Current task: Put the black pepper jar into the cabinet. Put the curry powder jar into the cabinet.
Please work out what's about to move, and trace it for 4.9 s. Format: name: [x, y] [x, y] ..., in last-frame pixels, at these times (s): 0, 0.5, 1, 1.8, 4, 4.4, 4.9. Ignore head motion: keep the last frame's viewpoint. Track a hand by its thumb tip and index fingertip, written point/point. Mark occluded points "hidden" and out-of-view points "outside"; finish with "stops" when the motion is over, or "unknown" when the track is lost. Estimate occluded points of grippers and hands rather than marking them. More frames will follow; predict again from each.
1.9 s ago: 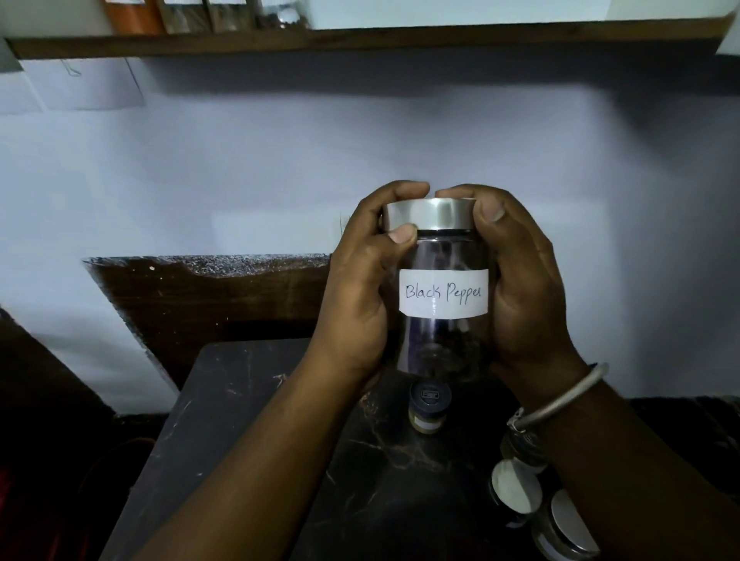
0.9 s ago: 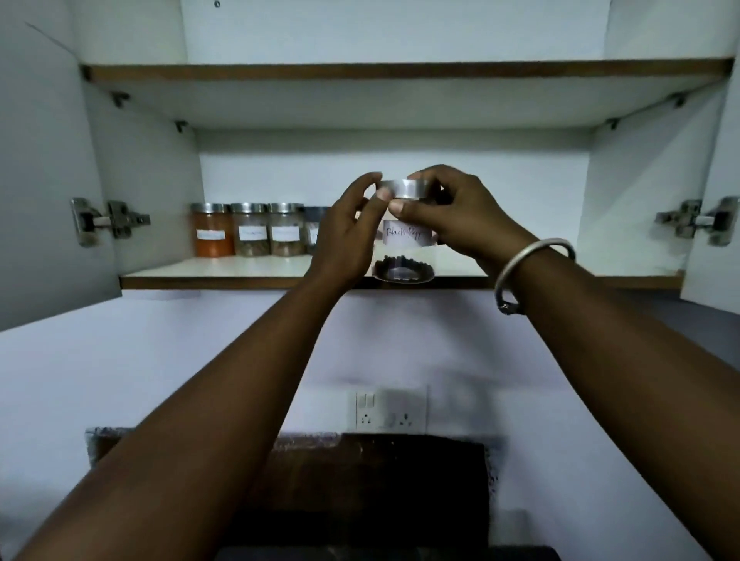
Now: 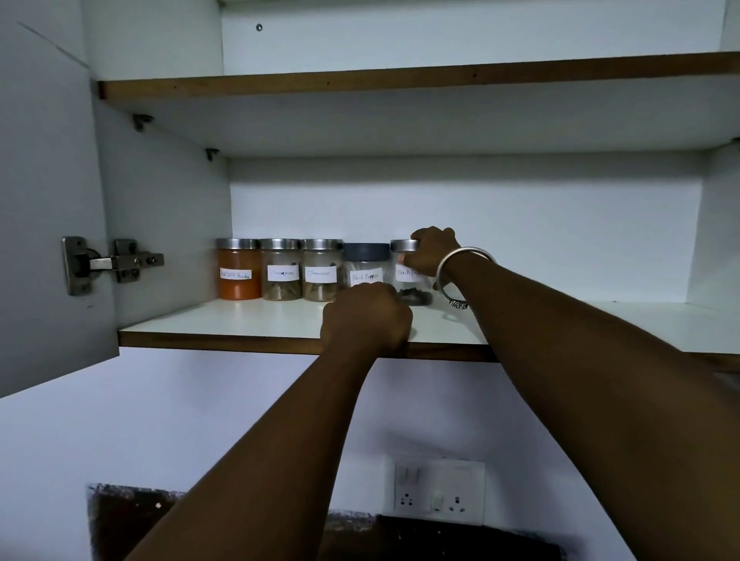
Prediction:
left hand: [393, 302]/[393, 308] [393, 301]/[390, 309] [394, 297]/[392, 304] outside outside outside outside
right hand: [398, 254]/[414, 254] [401, 257]/[415, 247] [397, 242]/[423, 258] outside unknown

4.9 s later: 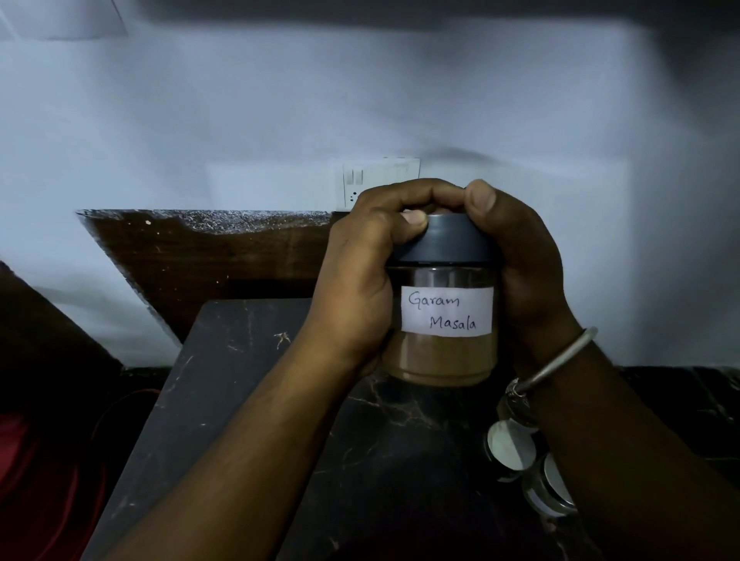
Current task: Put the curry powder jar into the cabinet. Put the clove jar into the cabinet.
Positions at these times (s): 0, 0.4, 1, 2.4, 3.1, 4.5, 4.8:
grey-lidded jar labelled Garam Masala: [443, 301] [439, 134] outside outside stops
steel-lidded jar labelled Cloves: [509, 451] [509, 451] [509, 451] [509, 451] [509, 451] [449, 299] [451, 297]
left hand: [415, 222]/[459, 203] [406, 57]/[464, 18] outside outside [469, 216]/[480, 208] [424, 241]/[428, 219] [425, 234]/[432, 219]

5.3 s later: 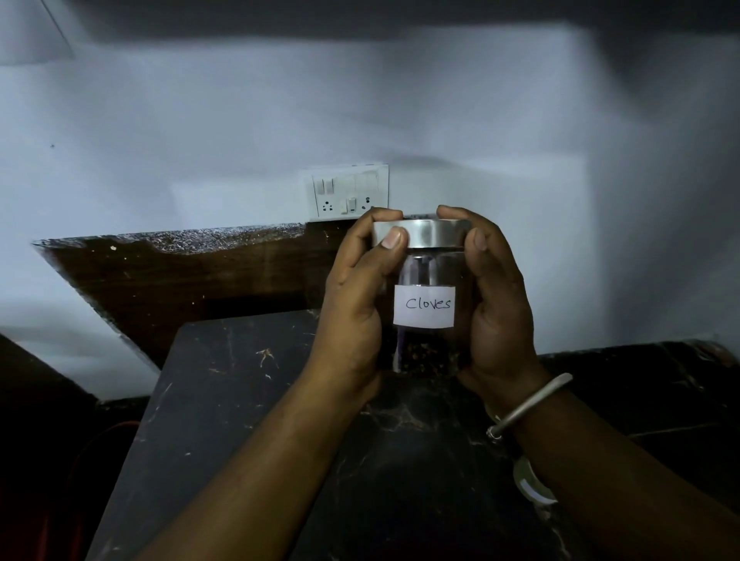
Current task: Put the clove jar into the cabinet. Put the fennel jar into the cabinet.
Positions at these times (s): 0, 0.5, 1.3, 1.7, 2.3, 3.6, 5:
steel-lidded jar labelled Cloves: [424, 297] [427, 291] outside outside outside outside outside
steel-lidded jar labelled Fennel: [533, 482] [533, 482] [533, 482] [533, 482] [533, 482] [533, 482] [504, 328]
left hand: [400, 235]/[407, 225] [401, 229]/[411, 221] outside outside outside [500, 56]/[526, 48] [451, 232]/[483, 229]
right hand: [473, 232]/[441, 214] [472, 227]/[445, 209] outside outside outside [463, 29]/[485, 72] [538, 238]/[497, 231]

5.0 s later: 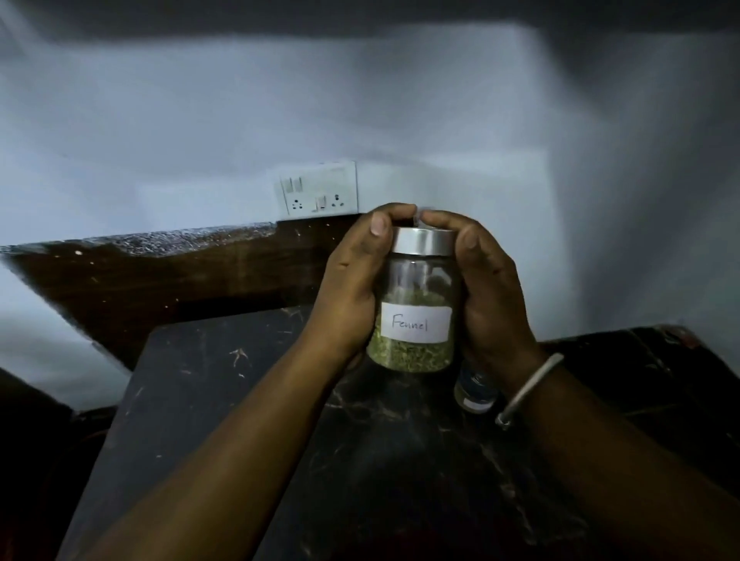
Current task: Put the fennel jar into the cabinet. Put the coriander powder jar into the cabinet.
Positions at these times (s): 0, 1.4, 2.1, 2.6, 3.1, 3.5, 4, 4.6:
steel-lidded jar labelled Fennel: [416, 303] [385, 249] outside outside outside outside stops
grey-lidded jar labelled Coriander Powder: [475, 389] [475, 389] [475, 389] [475, 389] [475, 389] [475, 389] [475, 389] [435, 397]
left hand: [380, 219]/[414, 216] [358, 164]/[395, 183] outside outside outside outside [429, 268]/[435, 271] [409, 383]/[416, 376]
right hand: [459, 222]/[428, 217] [407, 202]/[401, 168] outside outside outside outside [425, 278]/[434, 279] [433, 392]/[419, 364]

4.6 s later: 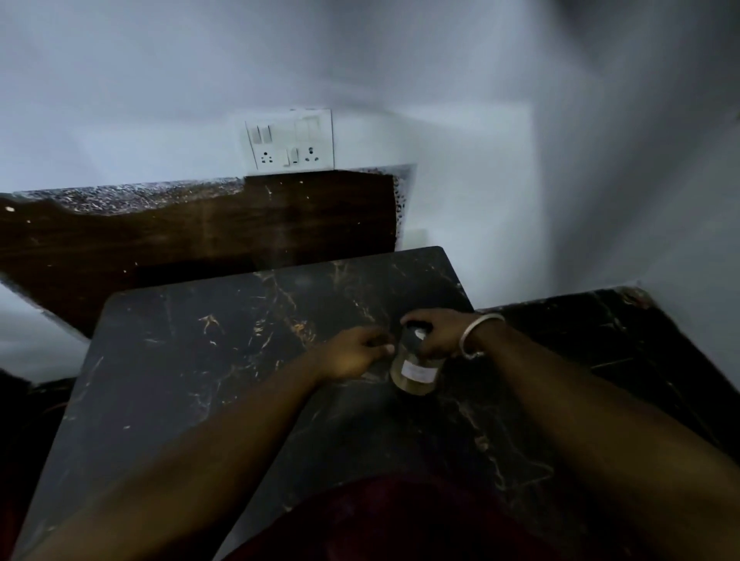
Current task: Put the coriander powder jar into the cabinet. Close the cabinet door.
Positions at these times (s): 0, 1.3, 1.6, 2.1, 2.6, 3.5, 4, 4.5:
grey-lidded jar labelled Coriander Powder: [419, 360] [368, 144] [373, 145] [375, 60] outside outside outside outside
left hand: [391, 346]/[398, 339] [325, 108]/[342, 70] [328, 102]/[343, 69] [330, 37]/outside outside outside outside unknown
right hand: [414, 354]/[399, 327] [452, 100]/[415, 74] [455, 94]/[417, 70] [426, 48]/[416, 8] outside outside outside unknown

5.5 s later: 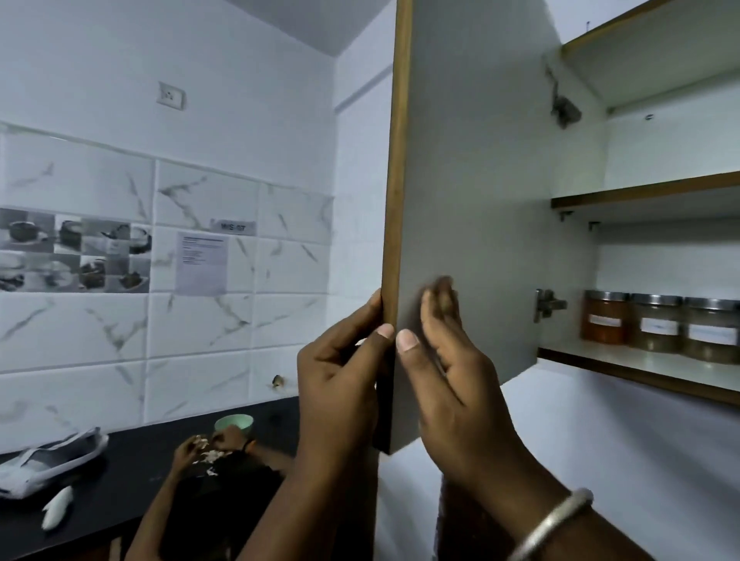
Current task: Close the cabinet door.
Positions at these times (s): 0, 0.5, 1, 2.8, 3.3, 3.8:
wood-grain cabinet door, white inside: [468, 185] outside outside hidden outside outside
left hand: [387, 333]/[390, 293] outside outside unknown
right hand: [402, 329]/[429, 279] outside outside unknown

